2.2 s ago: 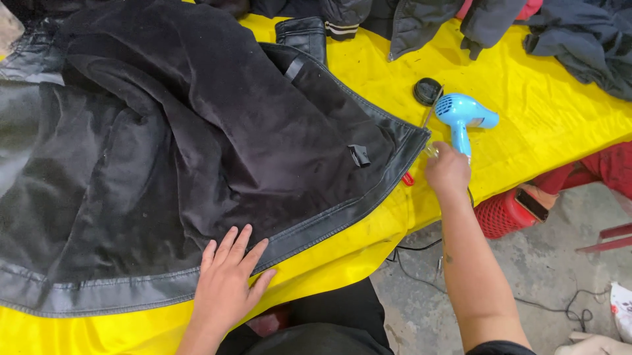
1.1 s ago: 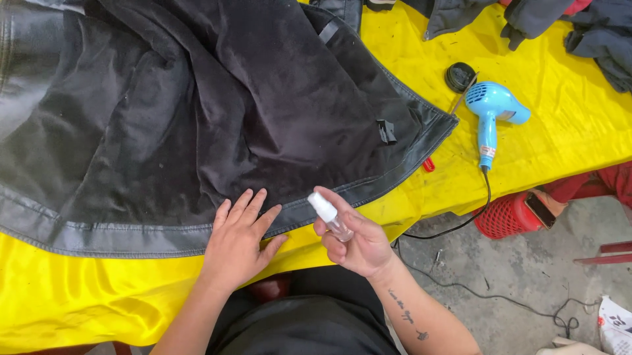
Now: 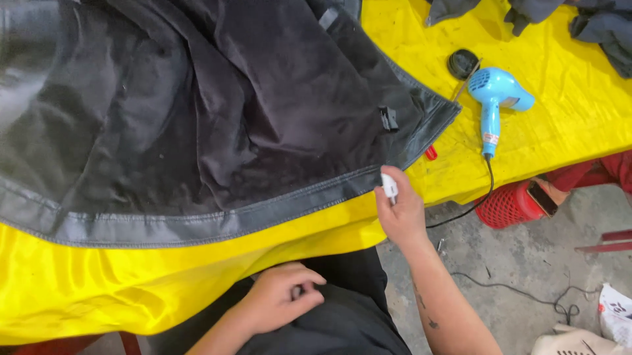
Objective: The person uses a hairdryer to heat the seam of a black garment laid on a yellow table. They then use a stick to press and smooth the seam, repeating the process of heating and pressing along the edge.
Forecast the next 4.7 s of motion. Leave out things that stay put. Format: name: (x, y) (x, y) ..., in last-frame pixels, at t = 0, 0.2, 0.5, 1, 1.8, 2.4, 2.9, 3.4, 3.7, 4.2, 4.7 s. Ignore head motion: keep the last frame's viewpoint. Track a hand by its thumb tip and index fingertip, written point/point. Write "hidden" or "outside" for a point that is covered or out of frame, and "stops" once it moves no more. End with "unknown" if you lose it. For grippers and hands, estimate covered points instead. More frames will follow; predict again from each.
small clear spray bottle: (390, 188) (395, 190) (332, 200) (403, 162) (478, 130) stops
thin brown stick with padded tip: (466, 81) (466, 81) (466, 81) (466, 81) (466, 81) (466, 81) (460, 76) (462, 71) (458, 77) (381, 123) (376, 164)
black leather jacket with plush lining: (212, 99) (212, 99) (212, 99) (212, 99) (212, 99) (212, 99) (210, 89) (244, 89) (239, 86) (213, 96) (213, 96)
left hand: (314, 287)/(319, 280) (301, 284)/(302, 288) (291, 273)/(286, 267) (288, 272)/(286, 262) (291, 267)/(279, 254) (279, 267)/(279, 262) (278, 270)/(278, 268) (243, 267)/(248, 270) (248, 195)/(255, 186) (260, 196)/(260, 184) (264, 201)/(261, 185)
right hand: (374, 190)/(380, 174) (379, 186)/(385, 172) (322, 202)/(321, 185) (389, 160)/(396, 150) (459, 131)/(491, 125) (448, 140)/(444, 131) (442, 110)/(460, 104) (446, 100)/(455, 92) (441, 107)/(450, 100) (361, 166)/(348, 163) (339, 178)/(343, 183)

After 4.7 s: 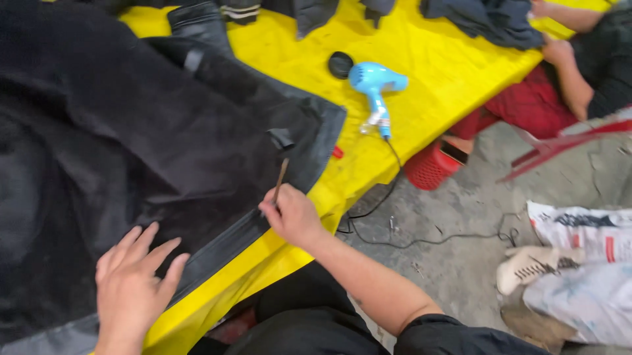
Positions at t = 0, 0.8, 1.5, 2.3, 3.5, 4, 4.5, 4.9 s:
thin brown stick with padded tip: (279, 183) (275, 199) (261, 218) (265, 220) (261, 227) (258, 218) (288, 194) (282, 199)
right hand: (256, 206)/(262, 209) (247, 213)/(249, 210) (237, 225)/(241, 221) (237, 233)/(241, 228) (233, 241)/(238, 238) (235, 231)/(239, 228) (256, 215)/(263, 210) (252, 221)/(257, 216)

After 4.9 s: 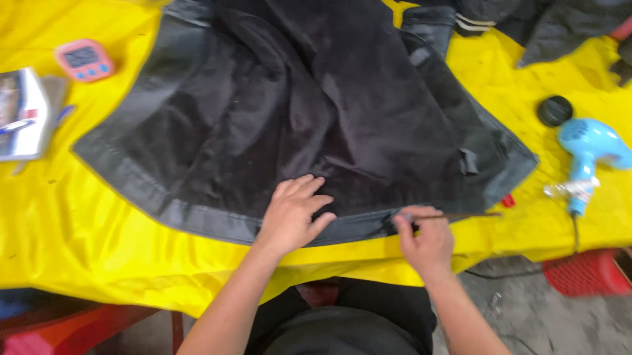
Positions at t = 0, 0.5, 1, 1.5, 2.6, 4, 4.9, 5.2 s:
thin brown stick with padded tip: (447, 217) (396, 224) (387, 229) (393, 198) (341, 216) (379, 217) (383, 213) (389, 218)
left hand: (330, 216)/(330, 199) (332, 214)/(332, 199) (331, 215)/(330, 199) (327, 212)/(327, 199) (264, 166)/(280, 156) (272, 172)/(286, 160) (288, 178)/(298, 167) (297, 185)/(304, 174)
right hand: (395, 218)/(402, 216) (357, 227)/(362, 222) (348, 230)/(354, 223) (337, 227)/(346, 223) (298, 232)/(300, 226) (344, 226)/(347, 224) (348, 223)/(351, 221) (354, 226)/(359, 223)

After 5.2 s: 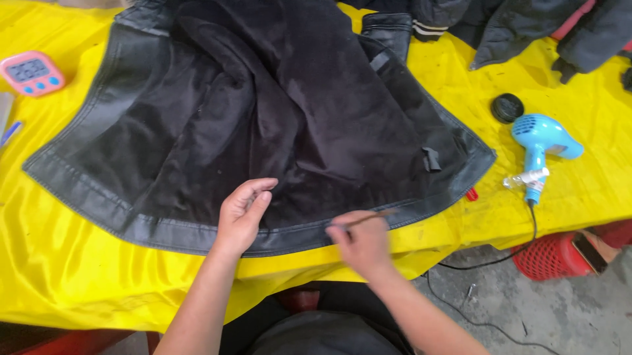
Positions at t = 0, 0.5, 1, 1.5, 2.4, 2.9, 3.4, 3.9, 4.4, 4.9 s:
thin brown stick with padded tip: (361, 220) (363, 220) (391, 219) (442, 201) (365, 243) (393, 211) (357, 230) (334, 224) (374, 213) (343, 204)
left hand: (269, 194)/(275, 182) (304, 222)/(306, 203) (307, 223)/(307, 202) (351, 263)/(343, 220) (300, 270)/(295, 250) (302, 270)/(285, 241) (291, 269)/(277, 242) stops
right hand: (329, 231)/(333, 227) (320, 233)/(326, 229) (360, 219)/(362, 219) (412, 199)/(413, 202) (329, 233)/(333, 225) (351, 220)/(356, 213) (319, 237)/(323, 229) (300, 242)/(304, 232) (324, 228)/(329, 219) (303, 245)/(304, 239)

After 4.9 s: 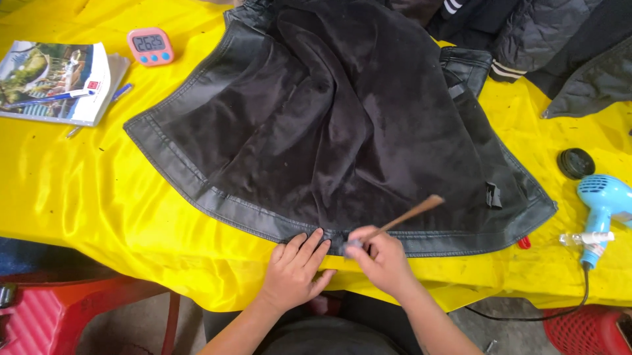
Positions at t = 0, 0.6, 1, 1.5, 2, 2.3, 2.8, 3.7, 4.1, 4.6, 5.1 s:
thin brown stick with padded tip: (396, 221) (387, 233) (391, 234) (404, 223) (391, 234) (391, 243) (453, 235) (410, 256) (531, 249) (491, 242) (444, 246)
left hand: (334, 270)/(327, 245) (334, 270)/(327, 246) (342, 273)/(333, 244) (355, 273)/(355, 241) (352, 273)/(347, 240) (352, 276)/(346, 242) (353, 276)/(349, 244) (354, 278)/(353, 249) stops
right hand: (348, 251)/(349, 245) (348, 249)/(355, 250) (359, 250)/(370, 256) (375, 242)/(381, 240) (378, 246)/(379, 243) (387, 240)/(388, 237) (428, 233)/(426, 238) (396, 246)/(396, 246) (483, 239)/(485, 243) (454, 234)/(455, 236) (415, 239)/(418, 236)

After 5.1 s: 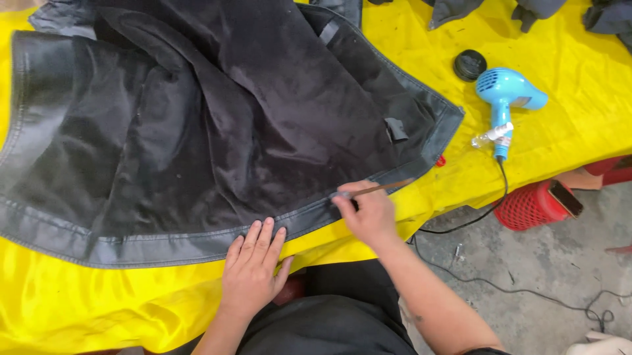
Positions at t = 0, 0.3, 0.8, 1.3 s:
thin brown stick with padded tip: (373, 188) (440, 166) (480, 157) (410, 94)
left hand: (293, 259)/(283, 231) (295, 261)/(284, 230) (240, 239)/(231, 213) (238, 238)/(227, 211)
right hand: (338, 195)/(342, 191) (393, 170)/(398, 168) (449, 151)/(448, 150) (511, 74)/(511, 70)

